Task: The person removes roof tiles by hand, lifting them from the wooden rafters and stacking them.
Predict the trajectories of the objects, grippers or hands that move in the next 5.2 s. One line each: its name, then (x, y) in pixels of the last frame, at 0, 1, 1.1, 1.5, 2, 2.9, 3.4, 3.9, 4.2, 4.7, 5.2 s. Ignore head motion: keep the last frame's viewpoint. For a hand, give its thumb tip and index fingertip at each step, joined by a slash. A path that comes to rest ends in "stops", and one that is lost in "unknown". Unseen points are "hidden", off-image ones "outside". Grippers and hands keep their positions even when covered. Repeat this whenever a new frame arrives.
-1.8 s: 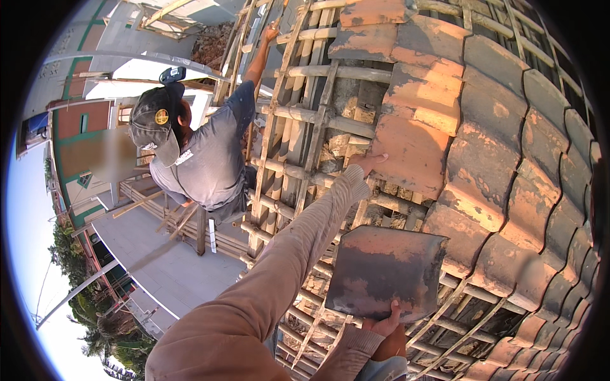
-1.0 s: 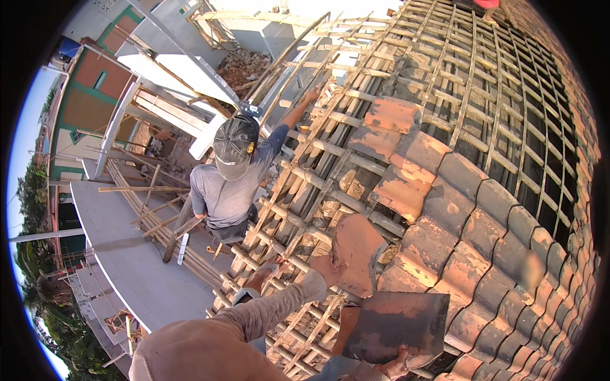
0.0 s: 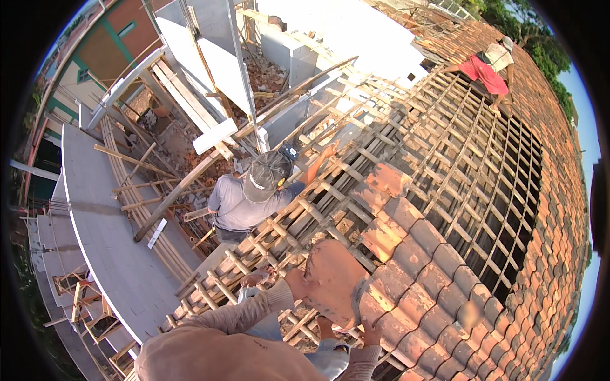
orange clay roof tile: (334, 282) (441, 252) (428, 79) outside hidden hidden hidden hidden hidden hidden hidden
gray-brown clay roof tile: (374, 310) (374, 310) (374, 310) (374, 310) (374, 310) (363, 308) (353, 318) (376, 335) (462, 190) hidden hidden
gray and orange mottled roof tile: (392, 281) (392, 281) (392, 281) (392, 281) (392, 281) (392, 293) (402, 296) (383, 275) (354, 276) (314, 245) (327, 301)
left hand: (318, 285)/(308, 288) (304, 298)/(296, 302) (294, 290)/(290, 292) (265, 286)/(261, 280) (276, 293)/(269, 290) (364, 280)/(354, 280) (376, 284)/(367, 284) (357, 287)/(352, 284) (342, 288)/(337, 287) (313, 277)/(311, 275) (307, 305)/(302, 304)
right hand: (368, 316)/(371, 320) (447, 291)/(445, 273) (468, 143)/(439, 128) (337, 198)/(333, 183) (343, 346)/(339, 348) (363, 317)/(356, 319) (341, 326)/(333, 332) (368, 353)/(366, 362) (463, 220)/(472, 215) (360, 279)/(382, 280) (351, 347)/(348, 339)

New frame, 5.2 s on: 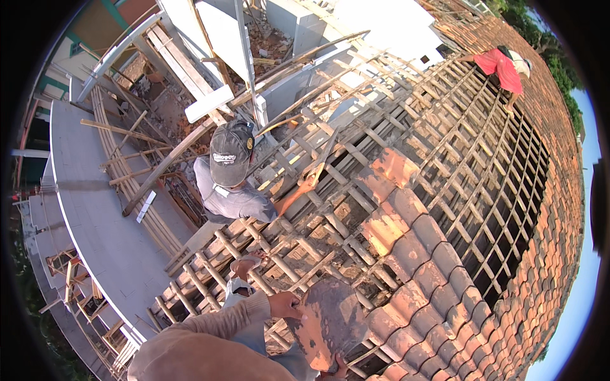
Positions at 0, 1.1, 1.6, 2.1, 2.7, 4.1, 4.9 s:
reddish weathered clay roof tile: (386, 322) (386, 322) (386, 322) (386, 322) (380, 329) (386, 336) hidden
orange weathered clay roof tile: (410, 299) (410, 299) (410, 299) (410, 299) (410, 299) (391, 310) (217, 357)
left hand: (305, 318)/(299, 313) (253, 301)/(246, 295) (275, 278)/(270, 271) (265, 284)/(264, 283) (385, 299)/(379, 292) (364, 314)/(363, 303) (225, 346)/(209, 322)
right hand: (346, 354)/(343, 344) (331, 315)/(338, 313) (321, 374)/(324, 375) (349, 337)/(347, 341) (371, 328)/(362, 330) (378, 347)/(382, 351) unknown

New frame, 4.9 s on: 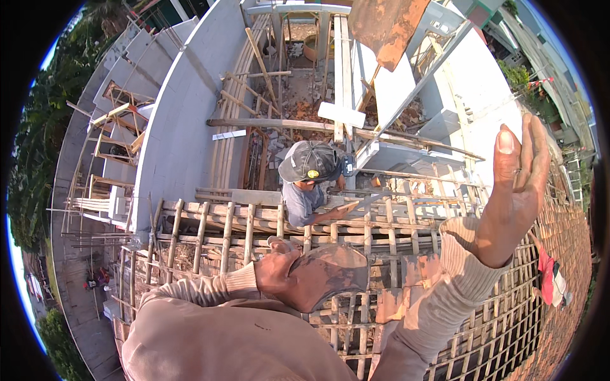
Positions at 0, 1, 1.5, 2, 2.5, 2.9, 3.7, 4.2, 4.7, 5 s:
gray patchy clay roof tile: (385, 359) (385, 359) (385, 359) (385, 359) (385, 359) (385, 359) (382, 368) (392, 378) (460, 292) (497, 198)
dark gray clay roof tile: (386, 333) (386, 333) (386, 333) (386, 333) (386, 333) (386, 333) (384, 334) (371, 328) (365, 320) (364, 345)
left hand: (295, 278)/(299, 254) (237, 148)/(225, 150) (307, 242)/(302, 238) (308, 237)/(303, 235) (342, 232)/(338, 229) (342, 283)/(338, 284) (385, 324)/(379, 316) (368, 333)/(362, 329) (362, 324)/(361, 316) (374, 349)/(374, 343)
right hand: (499, 146)/(525, 134) (332, 379)/outside (285, 368)/(281, 367) (252, 352)/(249, 350) (253, 347)/(249, 346) (284, 375)/(279, 373) (376, 367)/(369, 366) outside (438, 343)/(447, 346) (356, 372)/(353, 362)

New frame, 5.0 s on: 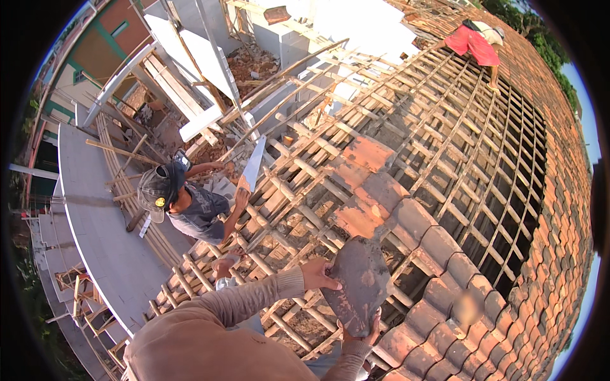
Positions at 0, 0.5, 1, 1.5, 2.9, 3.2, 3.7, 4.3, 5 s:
bright orange patchy roof tile: (361, 215) (361, 215) (361, 215) (370, 219) (303, 167) outside hidden hidden hidden
left hand: (341, 287)/(340, 279) (245, 165)/(213, 139) (367, 256)/(356, 252) (365, 228)/(363, 230) (286, 147)/(292, 146) (130, 79)/(142, 72) (286, 247)/(290, 249) (314, 259)/(314, 259) (373, 279)/(368, 278)
right hand: (376, 318)/(368, 308) outside/(405, 11) (392, 321)/(392, 334) (406, 323)/(401, 331) (352, 199)/(347, 193) (229, 46)/(246, 52) (328, 313)/(331, 308) (320, 289)/(324, 289) (387, 336)/(383, 341)

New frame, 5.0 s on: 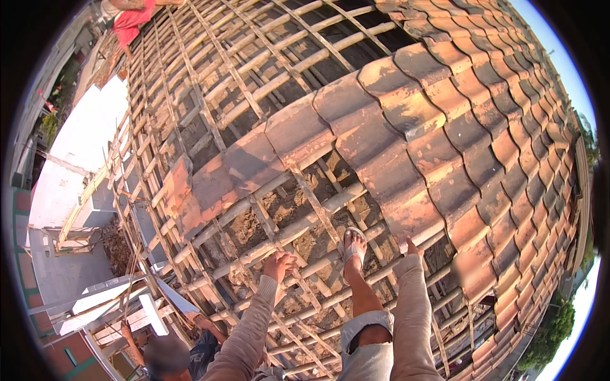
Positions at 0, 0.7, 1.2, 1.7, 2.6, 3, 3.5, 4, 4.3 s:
gray and red clay roof tile: (412, 213) (409, 232) (396, 260) (152, 322) hidden hidden hidden hidden hidden
brownish clay roof tile: (389, 173) (389, 173) (389, 173) (389, 173) (389, 173) (389, 173) (389, 173) (398, 179) (394, 186)
left hand: (288, 255)/(291, 256) (340, 258)/(341, 261) (339, 285)/(339, 280) (155, 359)/(153, 339) (185, 368)/(196, 352) (186, 360)/(200, 350) (232, 319)/(242, 316) (350, 172)/(342, 176) (346, 153)/(344, 161)
right hand: (390, 236)/(397, 239) (407, 250)/(409, 250) (417, 295)/(420, 289) (164, 343)/(167, 321) (342, 302)/(349, 294) (330, 310)/(337, 298) (395, 221)/(400, 229) (395, 193)/(395, 202) (388, 204)/(388, 212)

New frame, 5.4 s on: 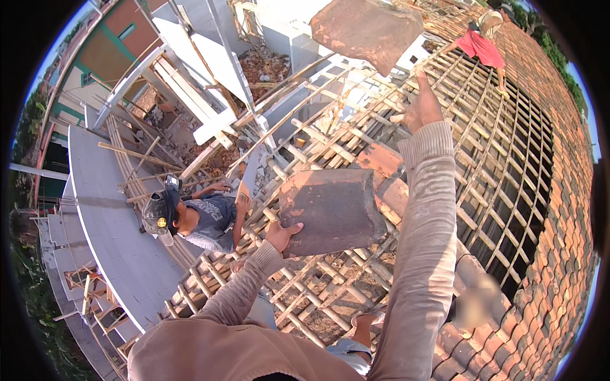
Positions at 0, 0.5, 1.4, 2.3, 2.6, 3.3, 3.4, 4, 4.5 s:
brownish clay roof tile: (367, 30) (241, 37) hidden hidden hidden hidden hidden hidden hidden
dark brown clay roof tile: (330, 211) (293, 253) (296, 269) hidden hidden hidden hidden hidden hidden
left hand: (294, 225)/(293, 221) (276, 267)/(274, 263) (290, 273)/(290, 276) (229, 286)/(227, 286) (234, 245)/(237, 247) (225, 183)/(229, 187) (223, 156)/(224, 162) (271, 145)/(271, 150) (262, 144)/(260, 154)
right hand: (414, 85)/(409, 93) (322, 281)/(312, 282) (306, 276)/(305, 274) (323, 328)/(320, 331) (351, 317)/(357, 318) (332, 323)/(337, 328) (347, 270)/(350, 271) (453, 290)/(452, 292) (443, 291)/(439, 298)

